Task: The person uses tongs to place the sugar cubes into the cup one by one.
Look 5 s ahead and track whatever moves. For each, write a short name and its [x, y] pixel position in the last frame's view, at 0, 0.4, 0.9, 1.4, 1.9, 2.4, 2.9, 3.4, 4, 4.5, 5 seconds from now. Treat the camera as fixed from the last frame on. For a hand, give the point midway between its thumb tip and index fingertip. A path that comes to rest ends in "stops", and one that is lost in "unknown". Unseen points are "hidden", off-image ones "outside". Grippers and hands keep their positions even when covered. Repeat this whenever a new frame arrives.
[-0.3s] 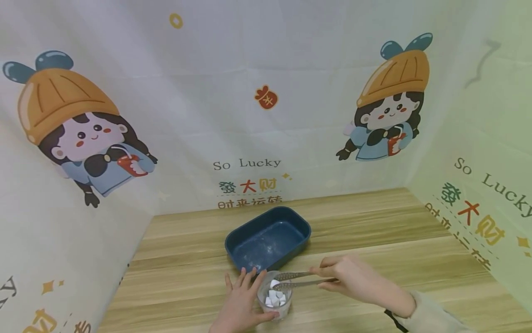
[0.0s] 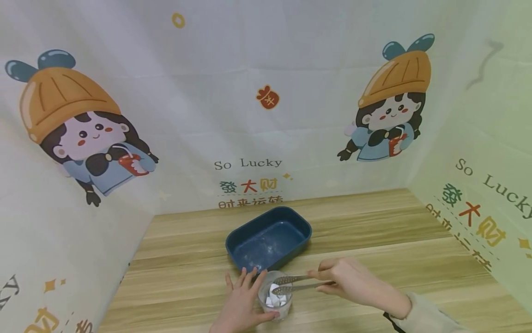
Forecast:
metal tongs: [314, 281] [313, 281] [313, 282] [315, 282] [321, 274] [328, 264] [333, 255] [338, 252] [340, 260] [338, 261] [337, 263]
right hand: [302, 274] [301, 274] [301, 275] [303, 274] [310, 268] [316, 258] [322, 249] [327, 246] [333, 254] [329, 254] [327, 257]

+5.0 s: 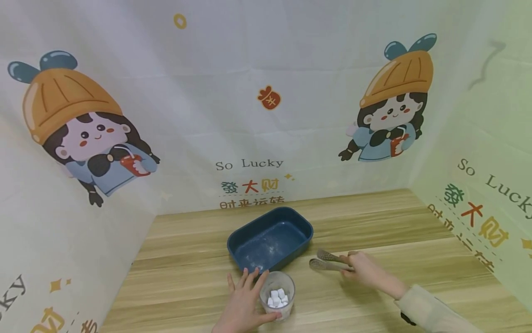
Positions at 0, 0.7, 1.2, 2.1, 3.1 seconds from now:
right hand: [329, 257] [329, 258] [330, 261] [332, 268] unknown

